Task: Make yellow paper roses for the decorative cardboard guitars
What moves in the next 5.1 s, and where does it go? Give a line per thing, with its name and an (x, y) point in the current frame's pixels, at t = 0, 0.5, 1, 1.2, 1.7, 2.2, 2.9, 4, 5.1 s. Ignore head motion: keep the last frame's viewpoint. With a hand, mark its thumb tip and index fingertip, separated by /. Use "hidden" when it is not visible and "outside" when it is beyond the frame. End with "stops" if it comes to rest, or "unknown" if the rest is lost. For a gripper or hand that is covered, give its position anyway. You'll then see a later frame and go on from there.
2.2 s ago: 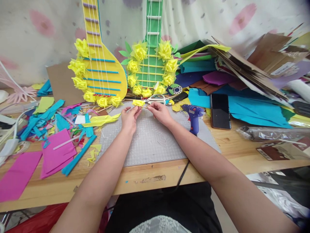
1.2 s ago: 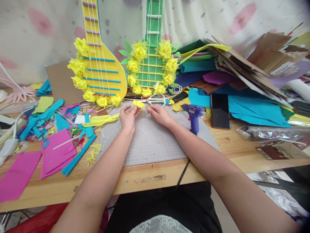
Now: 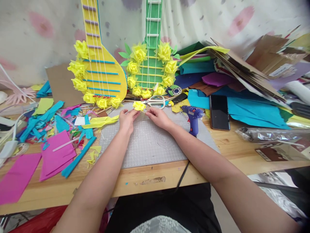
left hand: (137, 109)/(126, 110) (136, 110)/(126, 110) (137, 109)/(128, 109) (137, 109)/(129, 109) (133, 107)/(126, 108) (137, 109)/(132, 106) (142, 111)/(132, 108) (135, 109)/(130, 108) (138, 109)/(127, 110)
right hand: (146, 113)/(149, 117) (145, 114)/(147, 118) (144, 114)/(145, 117) (143, 116)/(143, 116) (144, 119)/(147, 120) (150, 106)/(152, 110) (147, 108)/(150, 112) (146, 113)/(146, 115) (144, 111)/(145, 116)

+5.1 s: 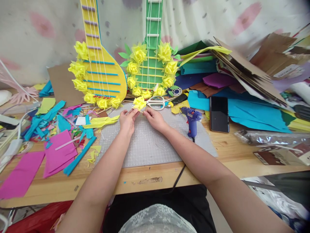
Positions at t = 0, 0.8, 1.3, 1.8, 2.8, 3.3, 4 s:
yellow paper rose: (139, 104) (136, 105) (138, 108) stops
left hand: (137, 110)/(126, 110) (134, 105)/(128, 111) (135, 108)/(126, 111) (137, 113)/(129, 110) (138, 112)/(128, 104) (138, 112)/(130, 106) (124, 103)/(126, 103)

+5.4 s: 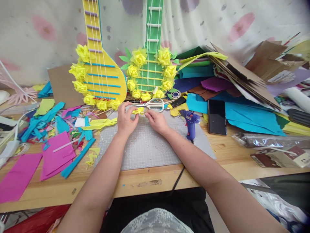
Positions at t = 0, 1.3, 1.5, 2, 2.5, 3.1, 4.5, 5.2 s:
yellow paper rose: (138, 111) (137, 111) (137, 112) (137, 112) (136, 112) (135, 112) (135, 113) (130, 106)
thin wooden stick: (144, 114) (143, 115) (143, 114) (142, 114) (143, 114) (142, 115) (150, 108) (152, 110)
left hand: (136, 114)/(137, 110) (135, 115)/(136, 105) (135, 115)/(135, 105) (136, 115)/(135, 108) (136, 116)/(135, 109) (135, 116)/(134, 110) (133, 115)/(134, 112) (127, 109)/(130, 101)
right hand: (145, 114)/(146, 118) (144, 115)/(144, 119) (143, 116)/(143, 114) (144, 114)/(144, 117) (144, 114)/(144, 117) (143, 115)/(144, 116) (152, 108)/(152, 111) (153, 112)/(153, 112)

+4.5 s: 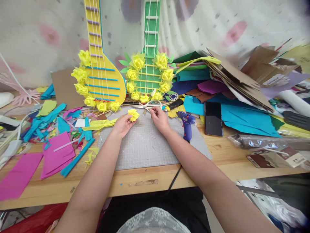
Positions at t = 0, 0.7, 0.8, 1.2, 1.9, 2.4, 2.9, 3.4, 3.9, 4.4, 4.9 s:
yellow paper rose: (133, 115) (129, 107) (128, 107) (126, 109) stops
thin wooden stick: (148, 109) (150, 111) (150, 111) (150, 111) (148, 112) (147, 116) (148, 116) (149, 117) (149, 115) stops
large blue paper sheet: (233, 116) (233, 116) (233, 116) (233, 116) (233, 116) (233, 116) (233, 116) (233, 116) (233, 116) (233, 116) (228, 113)
folded yellow paper scraps: (101, 124) (101, 124) (101, 124) (101, 124) (106, 123) (105, 123) (106, 121) (114, 123) (104, 126) stops
left hand: (132, 116)/(132, 113) (127, 110)/(129, 102) (127, 110)/(129, 103) (120, 116)/(122, 105) (102, 128)/(107, 120) (100, 121)/(102, 119) (104, 120)/(105, 115) (117, 129)/(117, 118) (123, 117)/(123, 110) (131, 116)/(134, 112) (147, 116)/(150, 114)
right hand: (150, 110)/(150, 112) (151, 113)/(151, 114) (151, 113)/(151, 114) (151, 113)/(152, 114) (150, 114)/(150, 115) (152, 118)/(152, 118) (154, 120)/(155, 120) (156, 120)/(156, 121) (150, 113)/(152, 114) (189, 102)/(186, 100) (185, 102)/(188, 100)

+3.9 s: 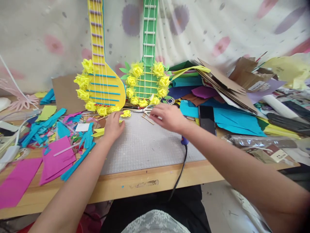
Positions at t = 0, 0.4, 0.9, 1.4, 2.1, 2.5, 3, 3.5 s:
large blue paper sheet: (228, 120) (228, 120) (219, 115) (219, 117) (223, 116) (224, 116) stops
left hand: (123, 121)/(124, 114) (131, 119)/(134, 116) (146, 119)/(149, 118) (151, 116)/(154, 115) unknown
right hand: (150, 116)/(152, 118) (185, 106)/(182, 104) (181, 106)/(184, 104) (191, 103)/(188, 102) (196, 103)/(193, 104) (198, 102)/(195, 103) stops

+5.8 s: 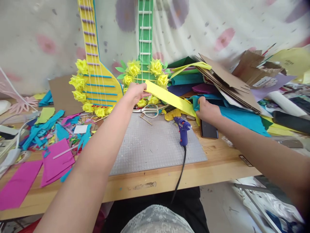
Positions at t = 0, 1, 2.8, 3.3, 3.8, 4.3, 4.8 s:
long yellow paper strip: (172, 99) (125, 90) (167, 90) (167, 91) (162, 90) (160, 92) (160, 99)
white-handled scissors: (147, 111) (147, 111) (147, 111) (147, 111) (146, 113) (147, 118) (154, 131)
large blue paper sheet: (232, 118) (225, 122) stops
left hand: (148, 87)/(146, 81) (67, 77)/(67, 73) (133, 113)/(131, 113) (125, 112)/(124, 111) (123, 117)/(122, 114) (121, 115)/(119, 110) (121, 119)/(119, 113)
right hand: (199, 110)/(198, 105) (144, 97)/(143, 95) (178, 74)/(173, 77) (154, 101)/(152, 100) (149, 114)/(146, 110) (149, 121)/(151, 120) (148, 127)/(152, 139)

